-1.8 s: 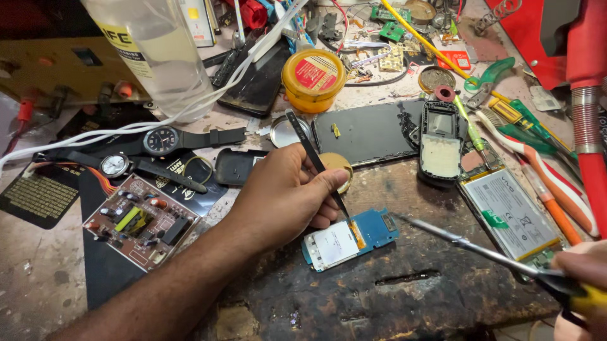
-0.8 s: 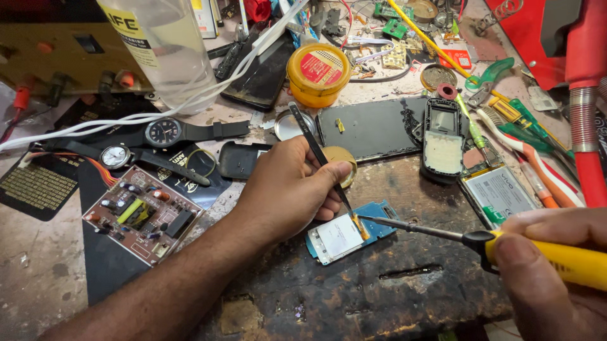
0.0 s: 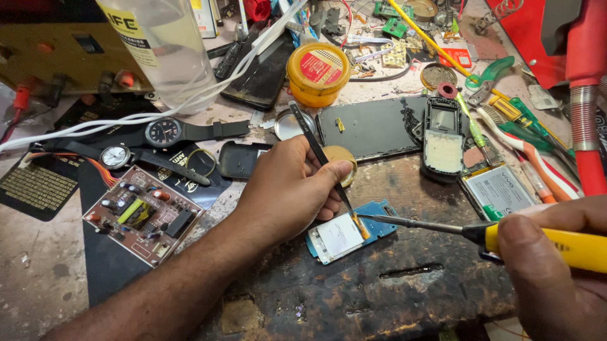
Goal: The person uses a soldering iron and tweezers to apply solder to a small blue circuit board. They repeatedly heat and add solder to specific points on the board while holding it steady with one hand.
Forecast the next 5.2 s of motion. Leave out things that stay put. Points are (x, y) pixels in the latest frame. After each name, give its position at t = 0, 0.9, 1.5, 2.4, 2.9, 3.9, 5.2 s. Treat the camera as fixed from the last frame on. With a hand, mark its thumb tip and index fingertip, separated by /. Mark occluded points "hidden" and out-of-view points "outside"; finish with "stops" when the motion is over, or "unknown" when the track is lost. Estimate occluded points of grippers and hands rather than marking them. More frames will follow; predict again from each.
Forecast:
yellow soldering iron: (503, 238) (524, 254) (564, 294) outside outside outside outside
black tweezers: (321, 156) (341, 169) (348, 183) (340, 201) (402, 219) (365, 250) (385, 245)
left hand: (346, 164)/(327, 177) (369, 181)/(357, 184) (375, 201)/(363, 200) (375, 217)/(351, 223) (437, 234)/(412, 240) (395, 266)/(377, 261) (414, 259)/(396, 259)
right hand: (510, 223)/(523, 234) (535, 231)/(536, 246) (583, 264)/(576, 278) (603, 329)/(603, 330) outside outside (583, 338)/(579, 340)

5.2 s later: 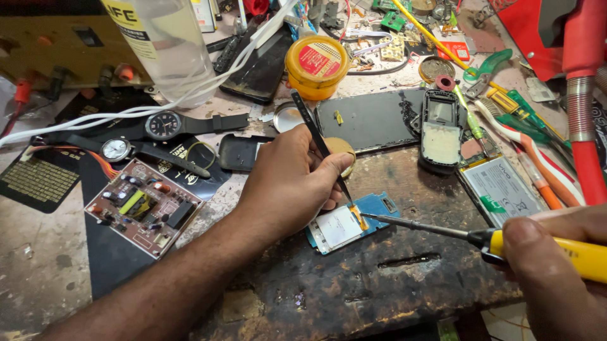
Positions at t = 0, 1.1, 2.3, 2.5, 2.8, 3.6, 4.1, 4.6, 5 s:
yellow soldering iron: (507, 246) (541, 262) (555, 256) (549, 264) (545, 279) (561, 271) (505, 242) (481, 194) (497, 200)
black tweezers: (322, 148) (341, 148) (361, 143) (356, 147) (348, 153) (350, 135) (326, 127) (340, 115) (341, 111)
left hand: (349, 158)/(334, 164) (369, 159)/(352, 164) (387, 154)/(371, 159) (384, 158)/(366, 163) (374, 166)/(357, 170) (377, 148)/(362, 153) (350, 137)/(338, 142) (362, 124)/(351, 129) (366, 119)/(351, 126)
right hand: (513, 225)/(515, 239) (548, 236)/(555, 250) (565, 232)/(565, 245) (561, 238)/(561, 249) (557, 245)/(558, 255) (568, 233)/(567, 242) (514, 209)/(517, 216) (487, 192)/(493, 192) (504, 184)/(512, 200)

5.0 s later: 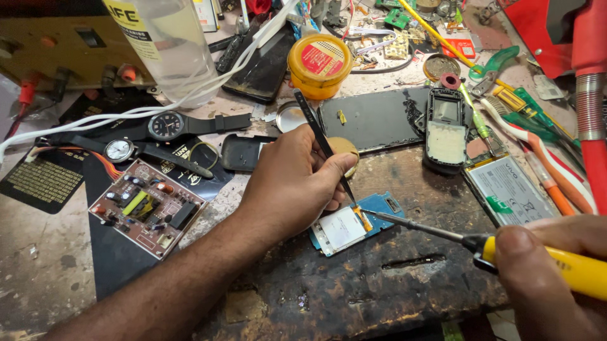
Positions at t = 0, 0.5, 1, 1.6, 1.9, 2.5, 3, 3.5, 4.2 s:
yellow soldering iron: (500, 252) (531, 255) (565, 280) (561, 272) (604, 330) outside hidden hidden hidden
black tweezers: (325, 148) (333, 150) (342, 155) (328, 166) (339, 181) (433, 157) hidden hidden hidden
small blue circuit board: (359, 224) (359, 224) (359, 224) (359, 224) (359, 224) (359, 224) outside outside outside
left hand: (352, 158)/(337, 164) (363, 163)/(348, 167) (375, 167)/(360, 173) (360, 178)/(337, 189) (376, 197)/(356, 199) (483, 174)/(442, 180) unknown
right hand: (509, 238)/(518, 252) (540, 230)/(544, 248) (582, 258)/(588, 275) (578, 243)/(575, 261) outside outside unknown

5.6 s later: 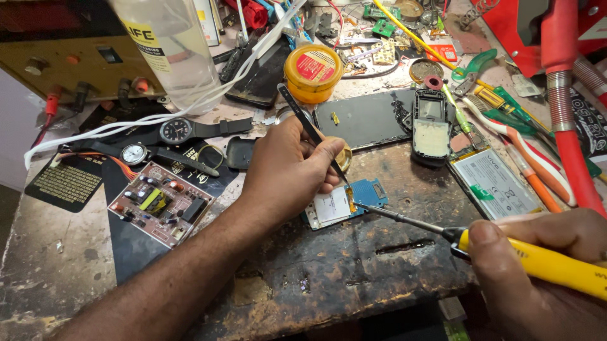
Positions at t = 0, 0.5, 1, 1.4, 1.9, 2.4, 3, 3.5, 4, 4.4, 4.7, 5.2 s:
yellow soldering iron: (477, 244) (472, 247) (446, 235) (443, 236) (445, 226) (424, 240) (421, 249) (437, 245) (448, 241) (428, 245) (418, 248) (405, 252)
black tweezers: (313, 134) (311, 139) (309, 151) (318, 158) (329, 158) (316, 167) (312, 171) (322, 167) (331, 163) (320, 169) (315, 172) (304, 175)
small phone LCD with orange ribbon: (332, 206) (331, 206) (331, 205) (336, 208) (342, 205) (333, 211) (330, 212) (337, 212) (344, 210) (335, 212) (331, 213) (324, 215)
left hand: (340, 142)/(325, 146) (337, 146)/(324, 148) (331, 158)/(321, 160) (339, 163)/(329, 166) (350, 163)/(340, 165) (335, 174)/(326, 174) (332, 179)/(323, 177) (341, 175)/(333, 172) (352, 170)/(342, 168) (339, 177)/(331, 176) (333, 180)/(325, 178) (322, 184)/(313, 180)
right hand: (482, 229)/(504, 232) (479, 229)/(486, 236) (452, 228)/(461, 234) (448, 223)/(460, 229) (447, 213)/(457, 224) (427, 229)/(437, 236) (422, 238)/(433, 244) (440, 234)/(447, 241) (451, 229)/(461, 236) (428, 233)/(439, 241) (420, 237)/(431, 244) (406, 243)/(419, 247)

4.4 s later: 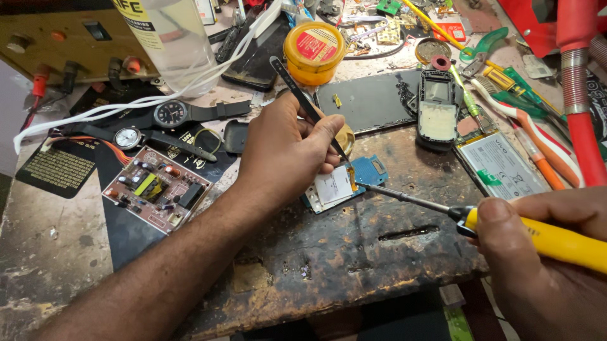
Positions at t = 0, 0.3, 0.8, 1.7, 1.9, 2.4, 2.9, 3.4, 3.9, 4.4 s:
yellow soldering iron: (484, 222) (464, 228) (441, 234) (486, 247) (489, 250) (475, 268) (470, 281) (507, 284) (508, 270) (504, 241)
black tweezers: (309, 110) (302, 117) (286, 122) (292, 115) (293, 115) (276, 124) (275, 131) (284, 126) (298, 119) (307, 111)
small phone LCD with orange ribbon: (334, 186) (326, 190) (310, 194) (321, 201) (321, 203) (304, 212) (304, 218) (316, 222) (326, 209) (333, 198)
left hand: (339, 120)/(326, 122) (330, 127)/(318, 126) (313, 134)/(300, 131) (325, 125)/(310, 129) (327, 127)/(310, 129) (309, 136)/(293, 139) (307, 145)/(296, 142) (321, 141)/(301, 145) (333, 131)/(317, 132) (340, 119)/(320, 125)
right hand: (486, 202)/(501, 215) (468, 209)/(484, 221) (443, 220)/(461, 227) (495, 230)/(508, 238) (491, 231)/(513, 240) (480, 248)/(503, 261) (472, 262)/(488, 272) (520, 271)/(544, 278) (519, 248)/(537, 256) (512, 225)/(535, 230)

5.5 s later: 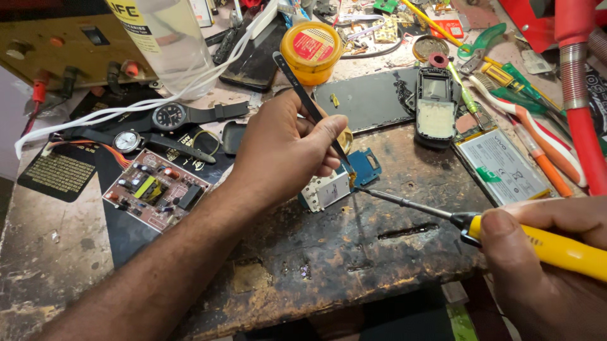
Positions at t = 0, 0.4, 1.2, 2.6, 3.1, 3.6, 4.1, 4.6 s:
yellow soldering iron: (486, 230) (511, 183) (424, 140) (437, 138) (439, 135) (438, 134) (436, 135) (433, 136)
black tweezers: (313, 111) (313, 98) (291, 95) (340, 92) stops
small phone LCD with orange ribbon: (335, 190) (338, 168) (393, 146) (382, 149) stops
round tin lid with yellow top: hidden hidden hidden (291, 101) (308, 90) (314, 126) (316, 133) (268, 94)
small round flux tin: (340, 139) (340, 139) (340, 139) (340, 139) (340, 139) (314, 132) (316, 138) (272, 100)
left hand: (342, 121)/(327, 122) (338, 107)/(331, 109) (318, 100)/(306, 100) (305, 112)/(274, 89) (314, 95)/(310, 81) (309, 151)/(309, 121) (304, 150)/(317, 124) (275, 109)/(267, 89)
right hand: (495, 216)/(503, 220) (469, 186)/(488, 181) (392, 157)/(405, 142) (401, 140)/(418, 133) (403, 142)/(422, 131) (403, 141)/(421, 133) (402, 143)/(420, 133) (409, 136)/(421, 127)

